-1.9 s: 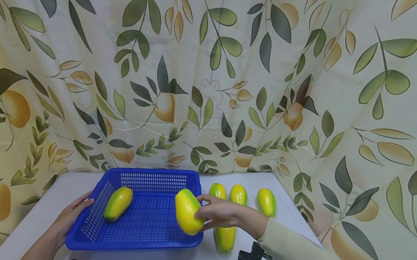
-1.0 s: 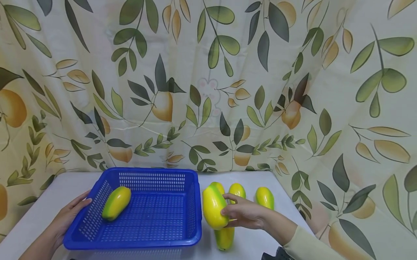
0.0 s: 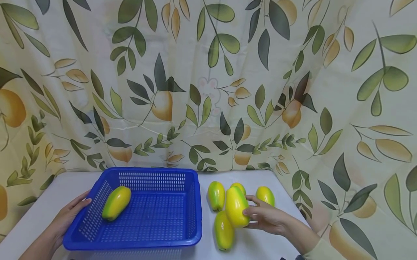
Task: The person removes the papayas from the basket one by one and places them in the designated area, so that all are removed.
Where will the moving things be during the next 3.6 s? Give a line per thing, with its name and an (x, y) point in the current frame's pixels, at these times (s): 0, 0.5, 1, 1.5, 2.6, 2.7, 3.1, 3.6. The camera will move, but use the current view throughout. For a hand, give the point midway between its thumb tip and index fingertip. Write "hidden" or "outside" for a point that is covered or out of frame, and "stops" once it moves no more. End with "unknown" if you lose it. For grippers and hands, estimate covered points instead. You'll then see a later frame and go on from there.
yellow-green papaya: (237, 207) (244, 213) (248, 220) (247, 226) stops
right hand: (250, 204) (258, 210) (262, 217) (260, 224) (258, 226) (259, 226) (263, 218) (238, 181)

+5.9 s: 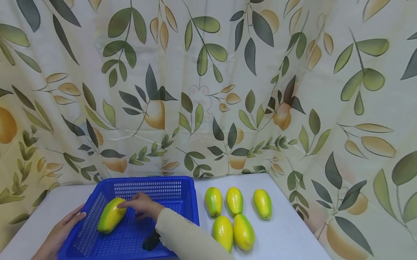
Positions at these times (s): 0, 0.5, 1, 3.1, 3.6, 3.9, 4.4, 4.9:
yellow-green papaya: (112, 215) (112, 215) (113, 215) (119, 216) (121, 214) (123, 213) (123, 213) (129, 212)

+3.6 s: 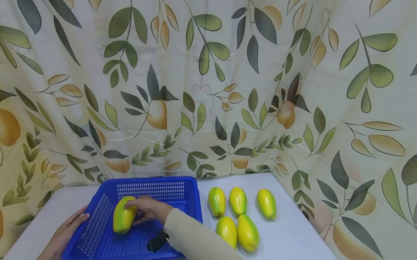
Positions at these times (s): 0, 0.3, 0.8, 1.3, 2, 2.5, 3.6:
yellow-green papaya: (124, 214) (127, 214) (126, 214) (132, 212) (143, 212) (153, 211) (170, 215)
right hand: (134, 207) (137, 206) (136, 206) (141, 205) (152, 203) (163, 201) (181, 203)

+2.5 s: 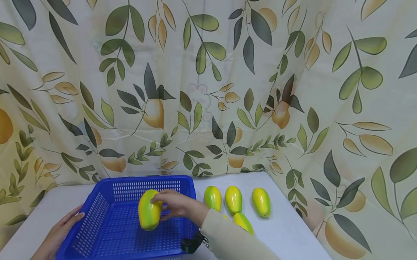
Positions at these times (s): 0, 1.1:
yellow-green papaya: (150, 209) (167, 213)
right hand: (160, 200) (177, 202)

